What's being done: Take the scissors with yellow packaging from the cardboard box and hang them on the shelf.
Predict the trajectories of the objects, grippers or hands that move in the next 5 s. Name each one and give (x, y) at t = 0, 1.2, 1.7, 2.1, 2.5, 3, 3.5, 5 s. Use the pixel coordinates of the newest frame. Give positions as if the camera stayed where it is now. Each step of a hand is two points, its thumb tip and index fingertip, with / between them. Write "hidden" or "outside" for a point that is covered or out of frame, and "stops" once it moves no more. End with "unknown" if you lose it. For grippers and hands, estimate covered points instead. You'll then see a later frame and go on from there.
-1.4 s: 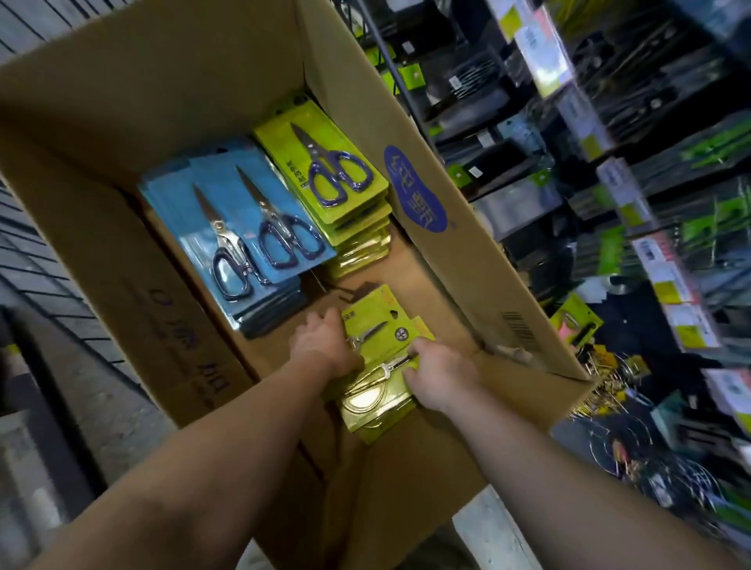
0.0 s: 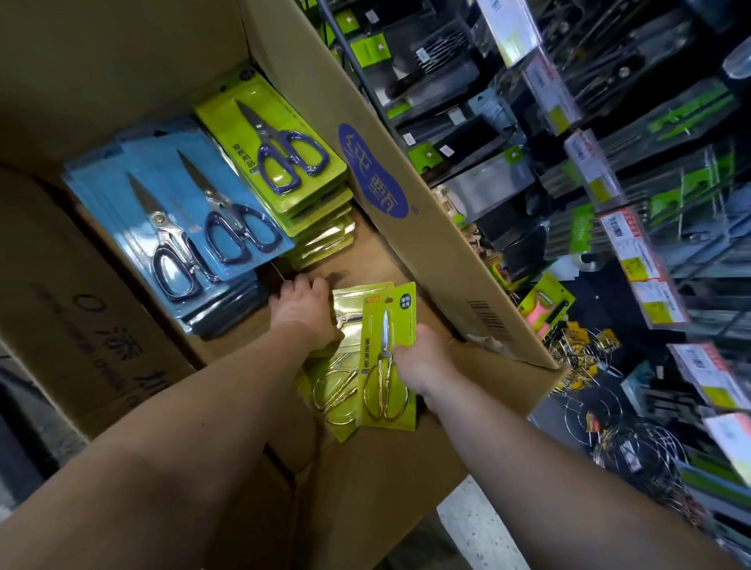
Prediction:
gold scissors in yellow packaging: (388, 356) (389, 355) (494, 538) outside outside outside outside outside
gold scissors in yellow packaging: (344, 356) (272, 367) (342, 458) (540, 505) (709, 548) outside outside outside
left hand: (343, 333)/(321, 286) (320, 413)/(262, 382) outside/(329, 544) outside outside outside outside outside
right hand: (395, 342)/(394, 337) (380, 356)/(403, 304) (487, 547)/(505, 517) outside outside outside outside outside

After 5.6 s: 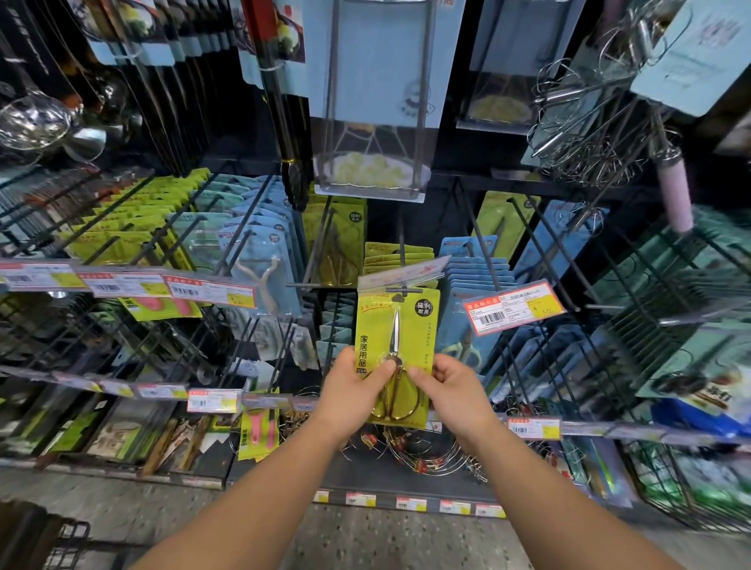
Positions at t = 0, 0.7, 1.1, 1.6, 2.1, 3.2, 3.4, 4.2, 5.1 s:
gold scissors in yellow packaging: (394, 357) (396, 330) (397, 301) stops
left hand: (393, 359)/(375, 355) (386, 371)/(366, 346) (347, 407)/(324, 391) (80, 556)/(54, 546) outside outside outside outside outside
right hand: (403, 364)/(409, 374) (415, 359)/(423, 359) (350, 399)/(357, 387) (85, 550)/(99, 524) outside outside outside outside outside

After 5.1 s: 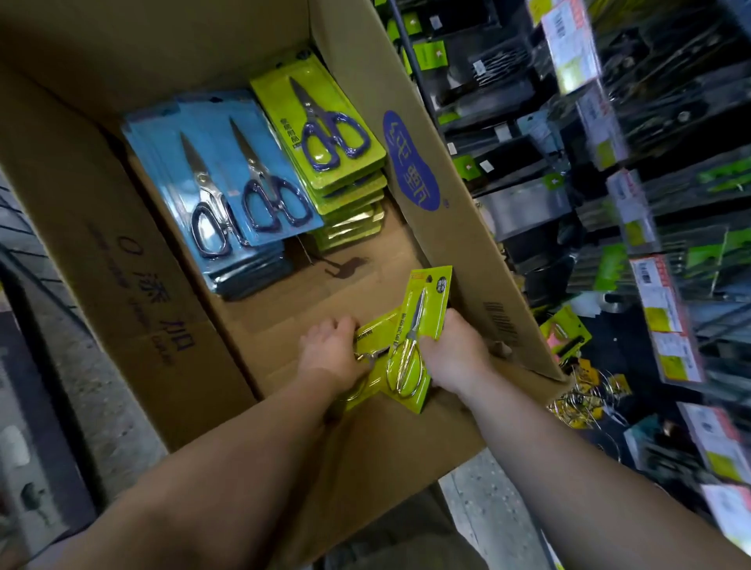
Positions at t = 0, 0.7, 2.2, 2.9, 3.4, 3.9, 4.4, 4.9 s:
gold scissors in yellow packaging: (418, 338) (398, 336) outside outside outside outside outside outside
gold scissors in yellow packaging: (370, 355) (330, 323) outside outside outside outside outside outside
left hand: (374, 357)/(354, 324) (340, 326)/(309, 315) outside outside outside outside outside outside
right hand: (421, 335)/(423, 326) (409, 326)/(404, 326) outside outside outside outside outside outside

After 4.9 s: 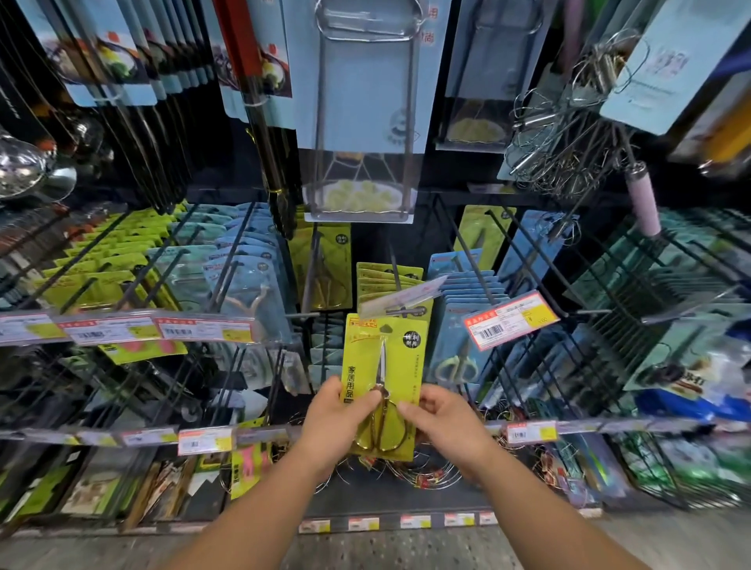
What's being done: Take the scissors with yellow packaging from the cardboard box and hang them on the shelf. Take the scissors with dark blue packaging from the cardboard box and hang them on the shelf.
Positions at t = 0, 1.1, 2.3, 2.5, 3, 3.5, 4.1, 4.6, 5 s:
gold scissors in yellow packaging: (383, 385) (388, 333) stops
left hand: (377, 392)/(369, 384) (380, 396)/(356, 375) outside outside outside outside outside outside outside
right hand: (400, 406)/(397, 407) (410, 389)/(424, 382) outside outside outside outside outside outside outside

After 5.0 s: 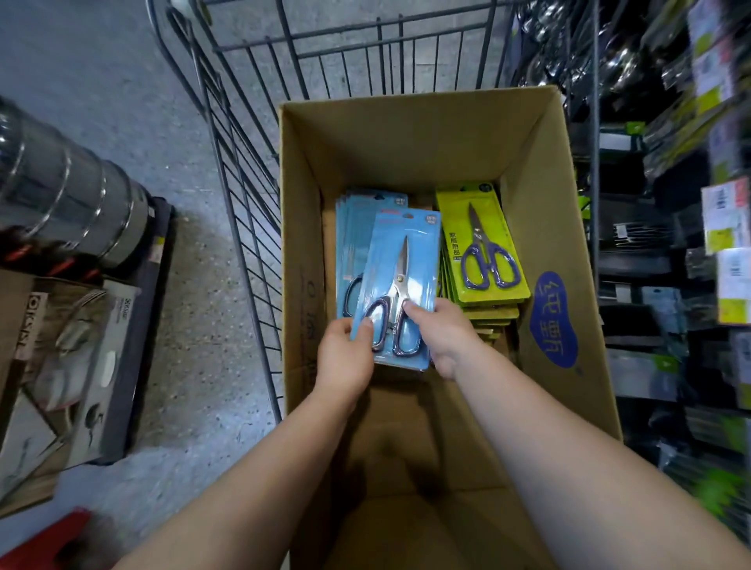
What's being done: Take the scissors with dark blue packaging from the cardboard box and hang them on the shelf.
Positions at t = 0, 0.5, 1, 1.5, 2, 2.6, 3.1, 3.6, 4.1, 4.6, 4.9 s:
scissors in blue packaging: (398, 288) (432, 284) (438, 285) (448, 284) (456, 293) (483, 316) (508, 526) outside hidden hidden hidden
scissors in blue packaging: (373, 209) (373, 209) (373, 209) (408, 249) (406, 282) (399, 319) (373, 481) outside hidden hidden hidden
left hand: (363, 316)/(365, 321) (394, 275)/(353, 269) (391, 272)/(382, 275) (413, 276)/(384, 278) (394, 301)/(374, 280) (403, 340)/(386, 318) (390, 474)/(371, 429) outside outside unknown
right hand: (402, 301)/(402, 302) (441, 298)/(448, 290) (450, 301)/(458, 295) (460, 301)/(466, 298) (460, 319)/(467, 303) (494, 330)/(488, 331) (535, 551)/(522, 548) outside unknown

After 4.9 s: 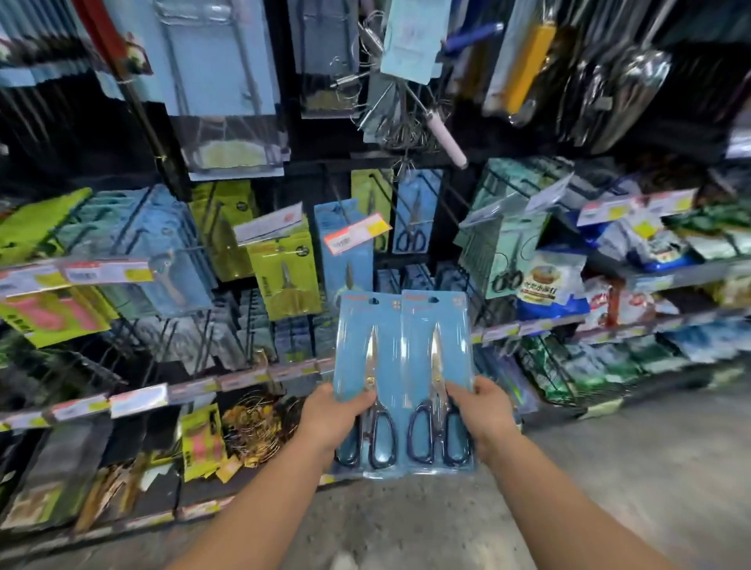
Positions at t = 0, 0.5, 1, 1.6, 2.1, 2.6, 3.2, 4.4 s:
scissors in blue packaging: (437, 381) (451, 319) (482, 285) (478, 275) (466, 261) (462, 232) hidden hidden
scissors in blue packaging: (368, 383) (389, 342) (414, 328) (431, 337) (433, 321) (466, 309) (476, 291) (465, 268)
left hand: (376, 391)/(364, 388) (395, 352)/(383, 351) (419, 341)/(412, 338) (435, 350)/(421, 352) (435, 337)/(425, 334) (468, 331)/(457, 325) (476, 310)/(461, 308) (423, 339)/(394, 328)
right hand: (436, 386)/(442, 386) (458, 341)/(459, 340) (480, 308)/(479, 307) (472, 295)/(468, 295) (470, 302)/(473, 304) (478, 325)/(474, 325) (487, 304)/(483, 305) (432, 329)/(421, 313)

